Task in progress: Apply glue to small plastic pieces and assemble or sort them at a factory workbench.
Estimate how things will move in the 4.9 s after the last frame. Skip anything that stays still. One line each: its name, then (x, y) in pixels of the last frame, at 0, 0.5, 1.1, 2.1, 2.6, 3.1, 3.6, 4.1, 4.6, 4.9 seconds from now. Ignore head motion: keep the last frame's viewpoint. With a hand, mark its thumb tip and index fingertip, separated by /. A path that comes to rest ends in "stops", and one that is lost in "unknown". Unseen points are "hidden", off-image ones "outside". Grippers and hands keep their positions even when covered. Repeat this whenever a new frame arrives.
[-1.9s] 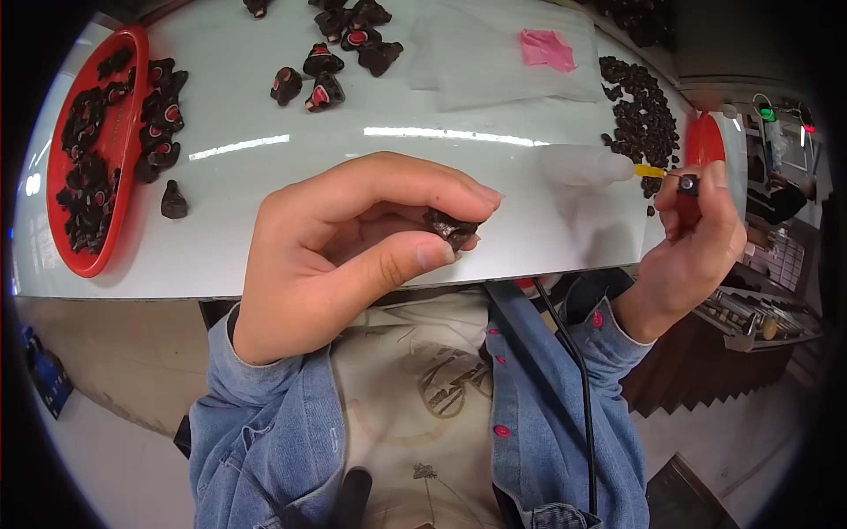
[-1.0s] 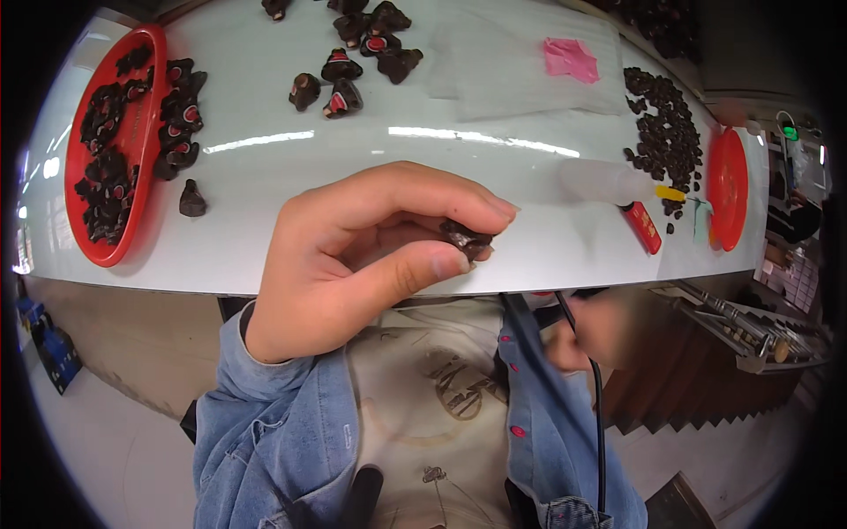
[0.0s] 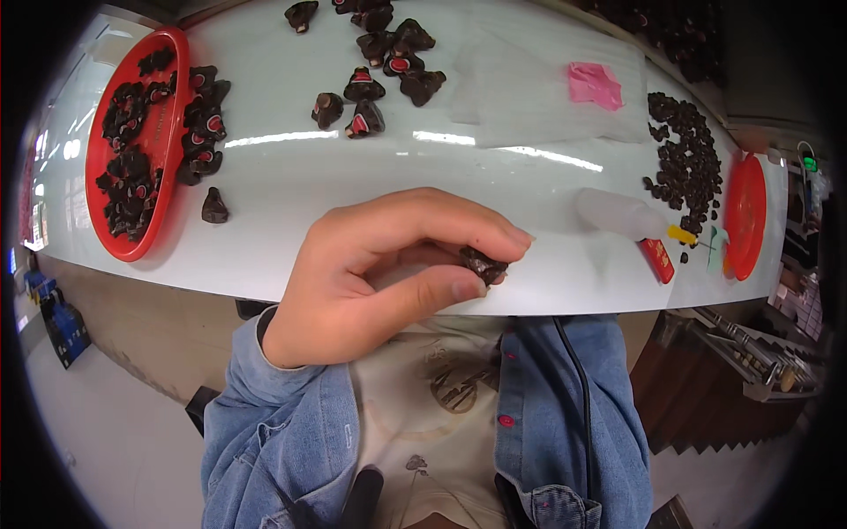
glue bottle with yellow nozzle: (626, 217) (626, 217) (626, 217) (626, 217) (641, 222) (714, 153) (699, 142) (690, 139) (715, 159) (704, 248)
dark brown plastic figure: (484, 266) (485, 266) (482, 265) (488, 267) (470, 269) (475, 276) (466, 294) (470, 289) (475, 272) (458, 249)
left hand: (472, 284)/(494, 244) (471, 286)/(492, 251) (471, 286)/(492, 249) (478, 294)/(500, 251) (466, 287)/(484, 242) (464, 301)/(487, 260) (468, 311)/(479, 281) (473, 312)/(488, 278) (468, 294)/(485, 246) (441, 272)/(449, 212)
right hand: (568, 295)/(571, 288) (591, 304)/(593, 299) (599, 319)/(600, 316) (713, 346)/(719, 338) (637, 235)/(663, 186) (741, 167)/(732, 148) (727, 152)/(732, 146) (710, 145)/(720, 138) (747, 179)/(732, 153) (775, 273)/(717, 173)

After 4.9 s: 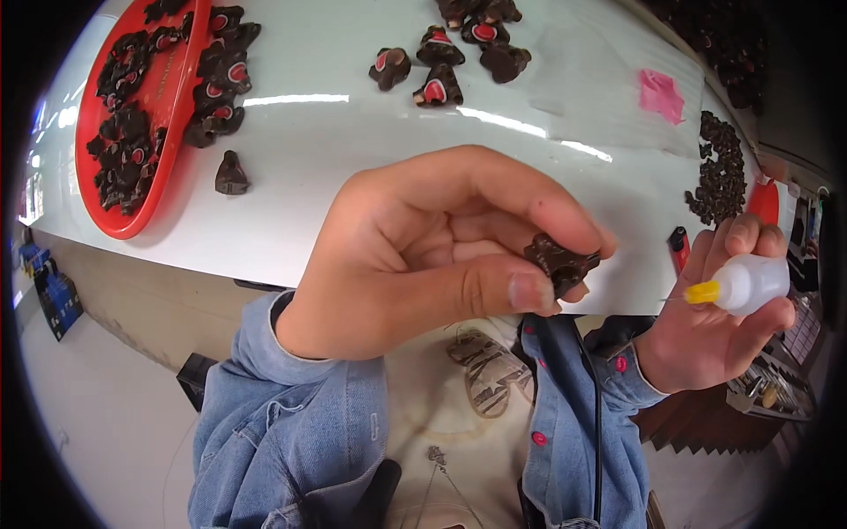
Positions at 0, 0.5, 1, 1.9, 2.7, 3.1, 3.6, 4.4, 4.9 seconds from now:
glue bottle with yellow nozzle: (746, 284) (716, 278) (709, 345) (666, 209) stops
dark brown plastic figure: (561, 263) (567, 268) (566, 266) (551, 264) (568, 269) (556, 292) (558, 300) (542, 346) hidden
left hand: (544, 287)/(551, 219) (558, 288)/(566, 230) (549, 281)/(569, 232) (560, 279)/(530, 228) (574, 287)/(555, 239) (563, 314)/(563, 255) (542, 311)/(555, 266) (467, 314)/(491, 266) (123, 155)/(114, 137)
right hand: (792, 316)/(762, 216) (771, 318)/(733, 206) (768, 400)/(769, 266) (687, 226)/(715, 191) (738, 202)/(744, 192) (762, 287)/(775, 273) (564, 317)/(588, 324) (548, 365)/(596, 316) (546, 302)/(578, 286)

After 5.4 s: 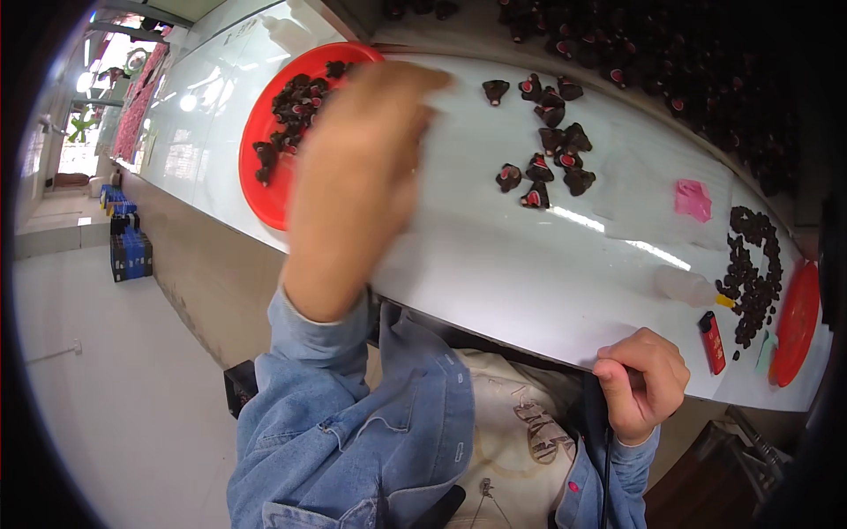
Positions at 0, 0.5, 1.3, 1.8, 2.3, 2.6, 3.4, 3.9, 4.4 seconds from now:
glue bottle with yellow nozzle: (687, 287) (687, 287) (753, 356) (710, 364) (751, 353) (688, 288) stops
dark brown plastic figure: (508, 177) (489, 189) (614, 324) (612, 321) (612, 315) (607, 307) (613, 312) (611, 321) (609, 328)
left hand: (418, 117)/(434, 87) (510, 223)/(519, 186) (604, 339)/(620, 305) (602, 330)/(613, 301) (604, 326)/(613, 294) (607, 317)/(610, 281) (612, 324)/(616, 290) (611, 333)/(615, 303) (603, 339)/(615, 310)
right hand: (585, 361)/(611, 356) (685, 331)/(712, 312) (765, 407)/(766, 308) (725, 445)/(744, 329) (760, 396)/(790, 325) (696, 299)/(723, 276) (760, 292)/(764, 274) (779, 325)/(784, 310) (642, 377)/(660, 371)

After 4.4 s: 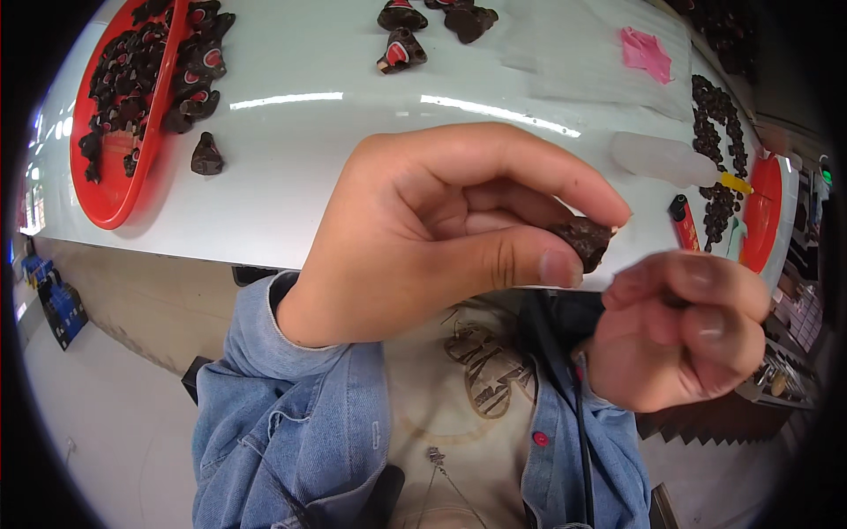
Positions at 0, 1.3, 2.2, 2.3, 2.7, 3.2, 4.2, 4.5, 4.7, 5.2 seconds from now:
glue bottle with yellow nozzle: (667, 160) (667, 160) (667, 160) (667, 160) (667, 160) (667, 160) (667, 160) (667, 160) (714, 239) (799, 304)
dark brown plastic figure: (584, 242) (575, 307) hidden hidden hidden hidden hidden hidden hidden hidden
dark brown plastic figure: (206, 156) (206, 156) (206, 156) (206, 156) (206, 156) (206, 156) hidden hidden hidden (551, 216)
left hand: (579, 264)/(588, 212) (564, 329)/(590, 299) (92, 139)/(88, 89) (111, 127)/(102, 75) unknown
right hand: (655, 322)/(682, 312) (575, 303)/(618, 277) (559, 261)/(582, 259) (566, 261)/(582, 261) (563, 255)/(584, 258) (589, 238)/(596, 244) (661, 211)/(685, 199) (629, 196)/(667, 156) (643, 219)/(667, 173) (749, 366)/(762, 224)

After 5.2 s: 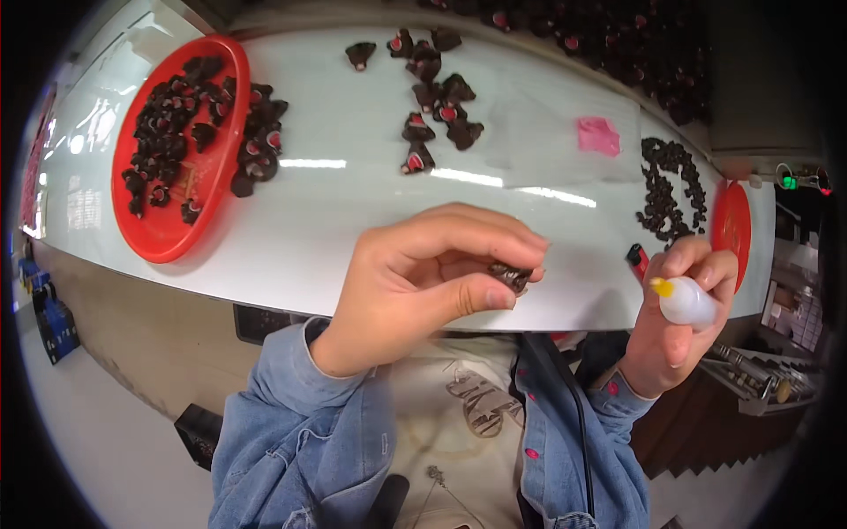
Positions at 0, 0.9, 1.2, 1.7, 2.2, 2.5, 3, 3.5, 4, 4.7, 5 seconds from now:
glue bottle with yellow nozzle: (687, 302) (634, 315) (671, 276) (580, 256) stops
dark brown plastic figure: (511, 276) (514, 282) (518, 279) (517, 278) (519, 272) (520, 274) (527, 301) (535, 323) (527, 345) hidden hidden
small dark plastic cap: hidden hidden hidden hidden (670, 207) (694, 220) (631, 329) hidden hidden hidden hidden
left hand: (511, 290)/(529, 242) (507, 303)/(522, 261) (503, 295)/(523, 254) (527, 294)/(513, 248) (524, 292)/(517, 245) (520, 292)/(521, 248) (522, 316)/(535, 280) (514, 317)/(534, 302) (511, 368)/(523, 327) (189, 121)/(177, 86) (197, 130)/(194, 95)
right hand: (683, 359)/(694, 253) (674, 395)/(677, 269) (698, 335)/(694, 245) (646, 249)/(653, 216) (679, 218)/(681, 203) (697, 230)/(703, 217) (630, 328)/(646, 312) (557, 321)/(558, 318) (539, 324)/(565, 321) (525, 312)/(531, 310) (532, 313)/(534, 308)

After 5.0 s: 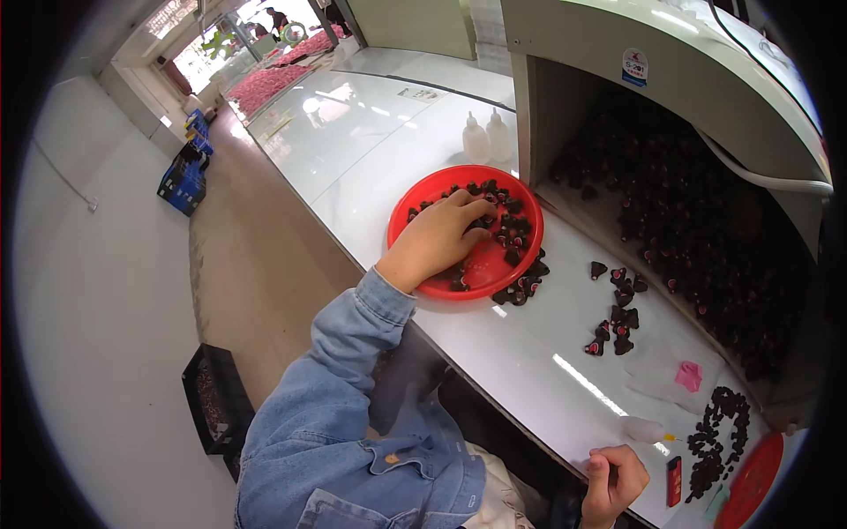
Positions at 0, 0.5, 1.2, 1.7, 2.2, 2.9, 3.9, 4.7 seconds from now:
glue bottle with yellow nozzle: (643, 430) (643, 430) (647, 427) (683, 463) (669, 440) (672, 424) (662, 417) (662, 417)
dark brown plastic figure: (598, 270) (598, 270) (578, 391) (612, 429) (614, 421) (618, 420) (617, 425) (611, 431)
small dark plastic cap: hidden hidden hidden hidden hidden hidden (719, 438) (617, 460)
left hand: (483, 233)/(493, 211) (572, 299)/(590, 278) (574, 402)/(592, 389) (604, 440)/(619, 425) (608, 430)/(620, 412) (614, 428)/(619, 411) (617, 430)/(614, 415) (606, 445)/(618, 427)
right hand: (598, 456)/(599, 455) (589, 454)/(596, 459) (633, 441)/(667, 419) (673, 507)/(706, 453) (669, 493)/(695, 441) (670, 449)/(703, 425) (721, 445)/(726, 439) (590, 463)/(628, 449)

